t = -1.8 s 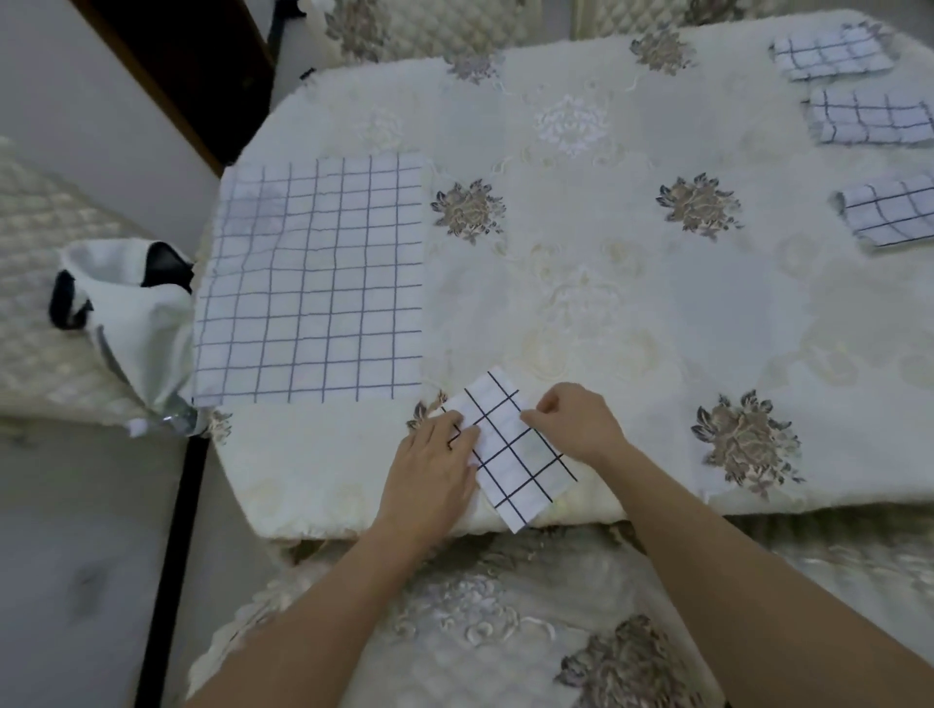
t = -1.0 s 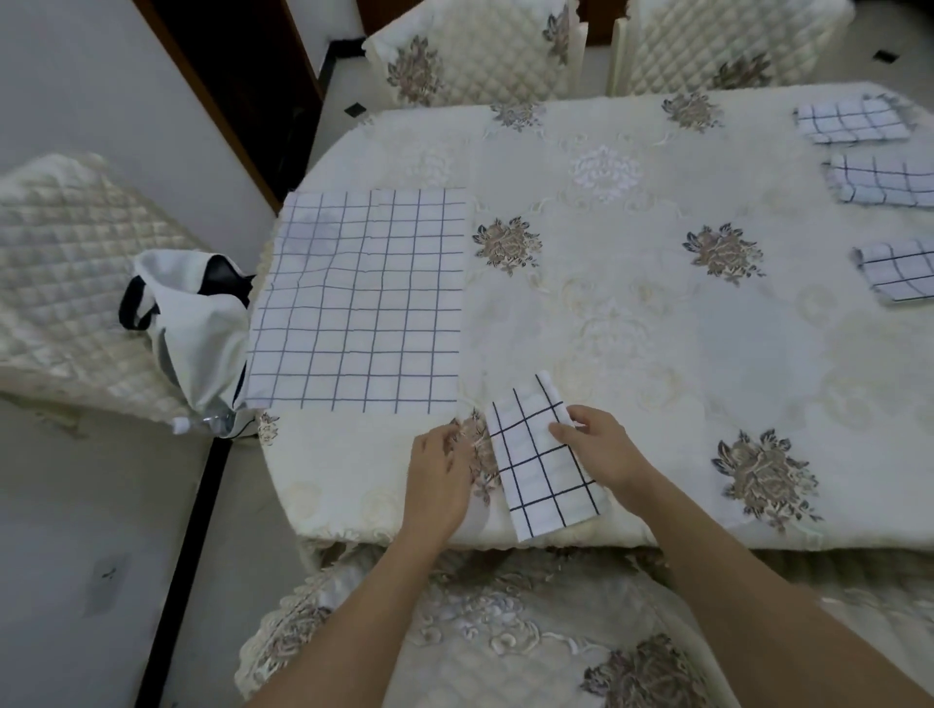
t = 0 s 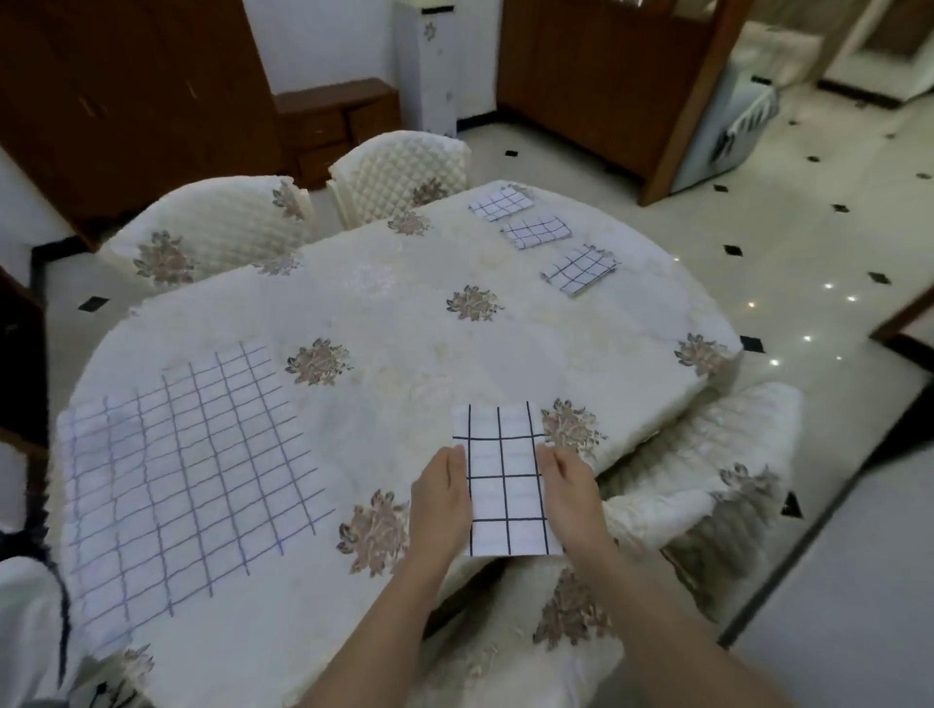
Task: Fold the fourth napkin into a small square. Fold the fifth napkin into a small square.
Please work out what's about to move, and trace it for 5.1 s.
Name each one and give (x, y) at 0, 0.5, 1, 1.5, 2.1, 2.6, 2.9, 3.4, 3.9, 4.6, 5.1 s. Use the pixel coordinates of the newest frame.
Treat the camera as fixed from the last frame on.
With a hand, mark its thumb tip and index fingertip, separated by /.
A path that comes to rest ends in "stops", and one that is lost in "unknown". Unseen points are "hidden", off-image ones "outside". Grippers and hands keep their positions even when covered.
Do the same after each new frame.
small folded white checked napkin: (505, 479) (724, 444) (917, 425) outside outside (909, 251) (839, 214) (707, 162) (637, 182) (649, 265) (639, 293)
left hand: (457, 448)/(469, 481) (686, 400)/(683, 433) (891, 377)/(884, 409) outside/(931, 369) (911, 286)/(911, 303) (882, 231)/(881, 250) (818, 195)/(824, 210) (688, 152)/(697, 166) (625, 192)/(637, 199) (655, 292)/(656, 290) (645, 318)/(647, 318)
right hand: (542, 447)/(530, 474) (778, 435)/(754, 456) outside outside outside (933, 248)/(932, 256) (856, 208)/(854, 221) (713, 151)/(716, 162) (618, 173)/(632, 179) (618, 260)/(629, 261) (609, 285)/(616, 290)

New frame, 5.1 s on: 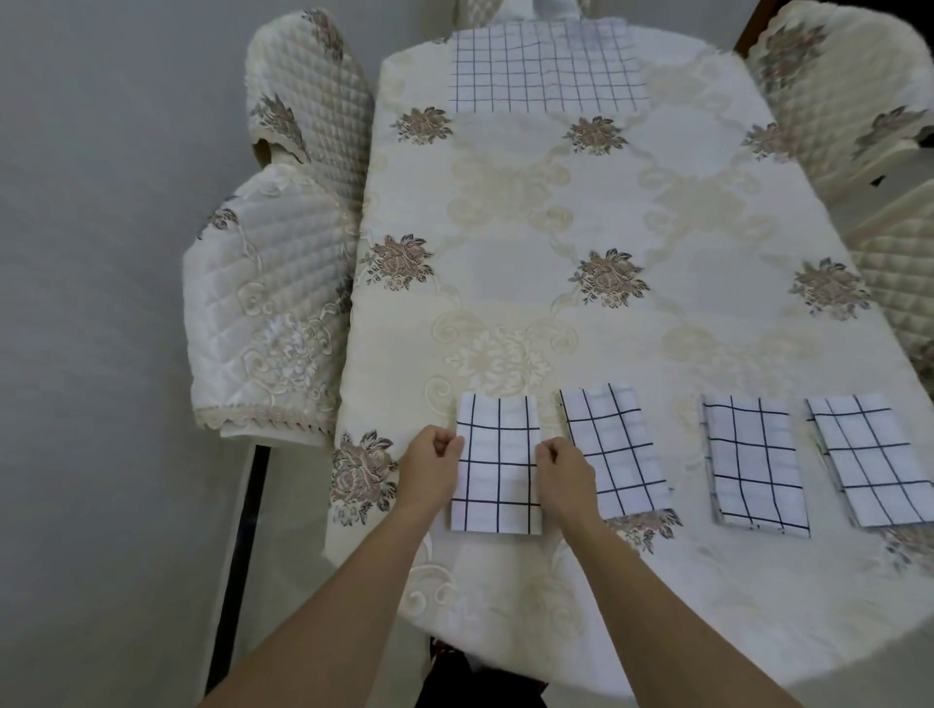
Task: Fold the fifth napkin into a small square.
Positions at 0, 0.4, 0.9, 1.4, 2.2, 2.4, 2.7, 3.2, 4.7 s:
small folded white checked napkin: (498, 464) (500, 463) (511, 444) stops
left hand: (456, 439)/(456, 446) (450, 438)/(453, 443) (488, 370)/(475, 336) (745, 374)/(708, 279) outside outside outside outside outside
right hand: (546, 448)/(534, 461) (553, 449)/(546, 466) (568, 385)/(576, 363) (762, 387)/(793, 331) outside outside outside outside outside

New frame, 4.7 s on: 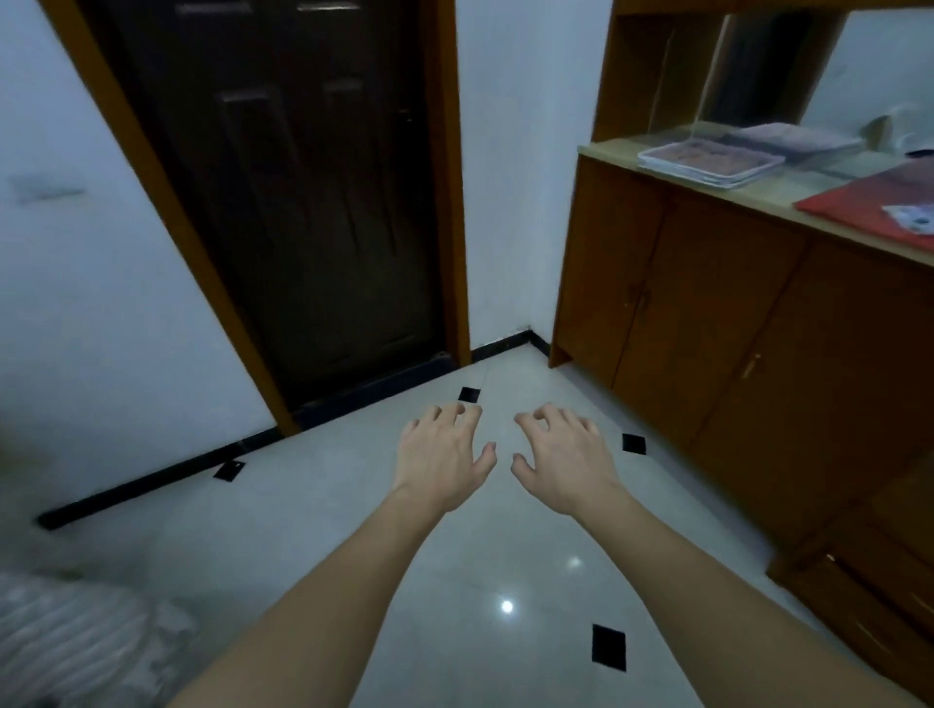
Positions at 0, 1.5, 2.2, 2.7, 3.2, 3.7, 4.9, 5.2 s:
left hand: (493, 439)/(475, 406) (26, 351)/(4, 356) outside outside outside outside outside outside
right hand: (512, 452)/(518, 415) (56, 343)/(50, 338) outside outside outside outside outside outside

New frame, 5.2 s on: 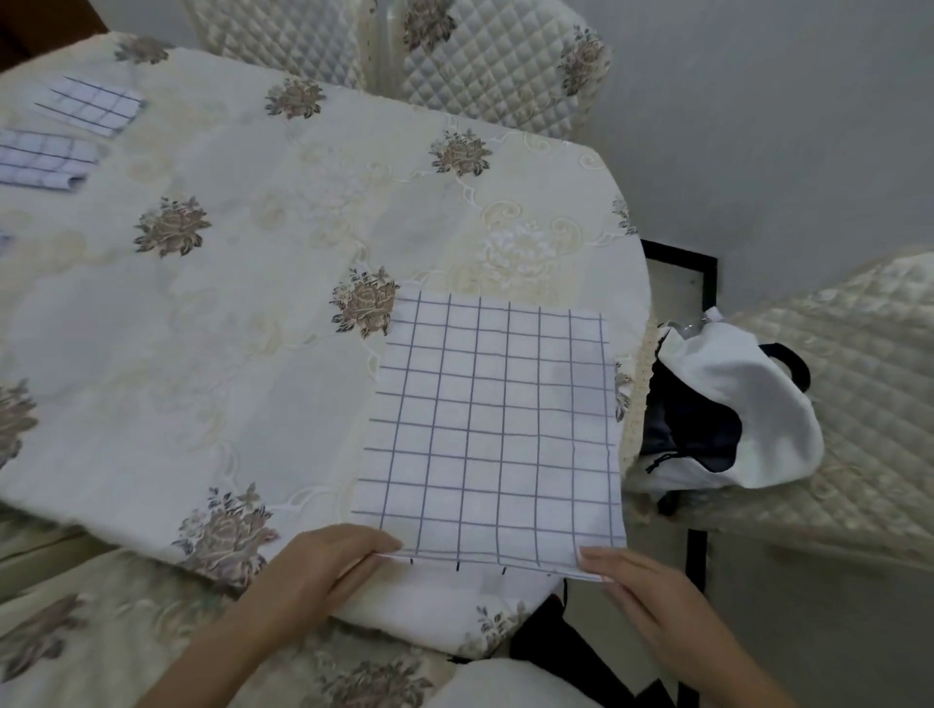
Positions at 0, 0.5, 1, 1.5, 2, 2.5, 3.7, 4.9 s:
large white checked napkin: (493, 431) (491, 437) (488, 415) (492, 412) (496, 397) (495, 392) (497, 406) (493, 417)
left hand: (383, 556)/(401, 552) (402, 390)/(404, 391) (412, 334)/(402, 340) (409, 328)/(394, 316) (457, 475)/(467, 429) (464, 463)/(472, 443) (471, 372)/(472, 353) (438, 318)/(433, 326)
right hand: (601, 582)/(576, 563) (585, 405)/(582, 408) (578, 343)/(582, 353) (577, 333)/(590, 333) (559, 478)/(571, 415) (580, 465)/(576, 422) (590, 379)/(595, 355) (594, 341)/(595, 339)

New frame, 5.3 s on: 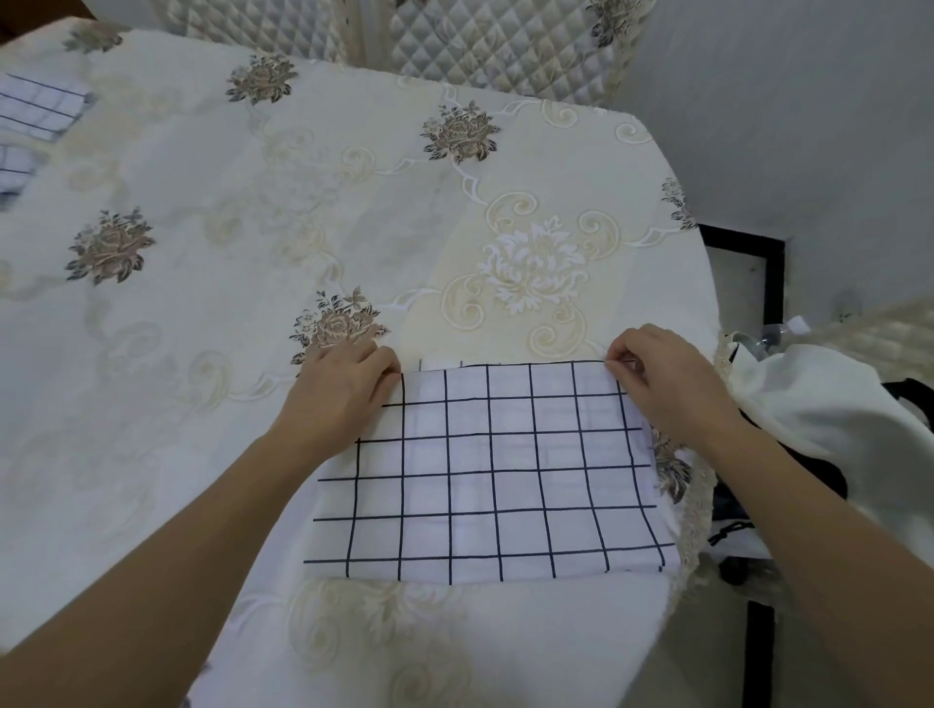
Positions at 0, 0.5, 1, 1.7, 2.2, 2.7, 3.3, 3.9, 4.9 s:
left hand: (391, 372)/(383, 376) (504, 490)/(493, 429) (508, 509)/(494, 444) (454, 517)/(443, 449) (432, 480)/(422, 415) (430, 475)/(419, 411) (524, 520)/(509, 448) (381, 509)/(356, 441) (371, 496)/(347, 440)
right hand: (613, 367)/(613, 366) (520, 444)/(524, 407) (551, 517)/(587, 453) (543, 525)/(588, 459) (565, 540)/(630, 480) (535, 508)/(573, 442) (541, 512)/(579, 446) (502, 499)/(557, 437) (581, 449)/(608, 409)

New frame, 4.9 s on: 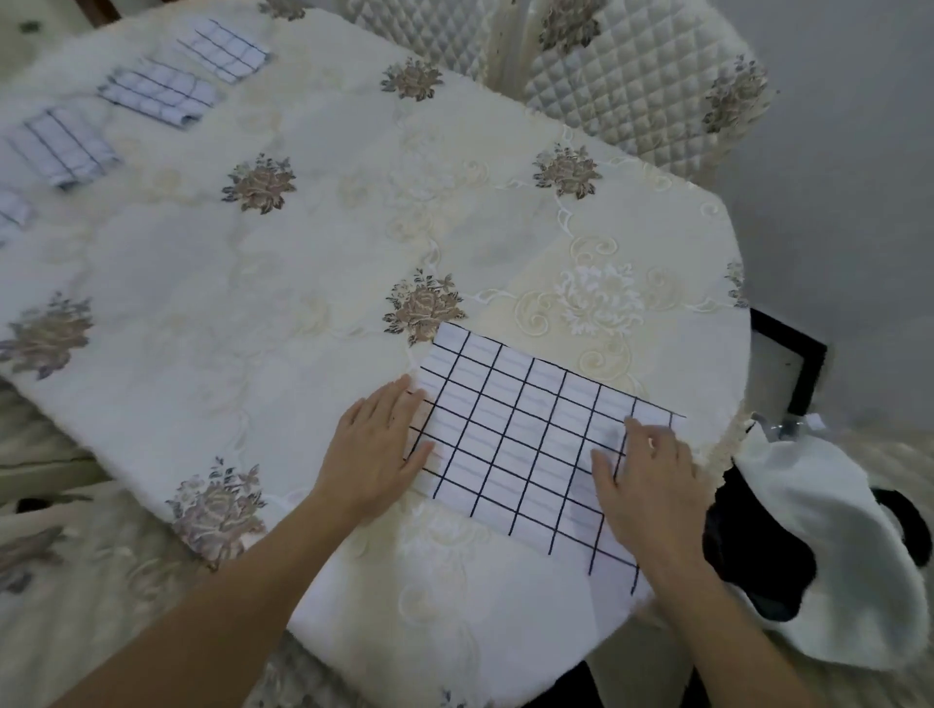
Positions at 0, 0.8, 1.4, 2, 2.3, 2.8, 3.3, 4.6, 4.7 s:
large white checked napkin: (537, 450) (548, 445) (516, 435) (463, 419) (453, 427) (453, 432) (491, 453) stops
left hand: (427, 441)/(416, 394) (414, 425)/(383, 418) (369, 412)/(356, 411) (329, 407)/(287, 366) (385, 502)/(369, 469) (443, 538)/(411, 503) (335, 553)/(343, 536) (481, 485)/(435, 448) (480, 487)/(435, 448)
right hand: (603, 458)/(634, 434) (440, 388)/(410, 370) (412, 352)/(409, 343) (383, 311)/(386, 314) (366, 320)/(374, 321) (357, 331)/(363, 332) (510, 383)/(491, 390) (561, 461)/(541, 449) (557, 457)/(537, 441)

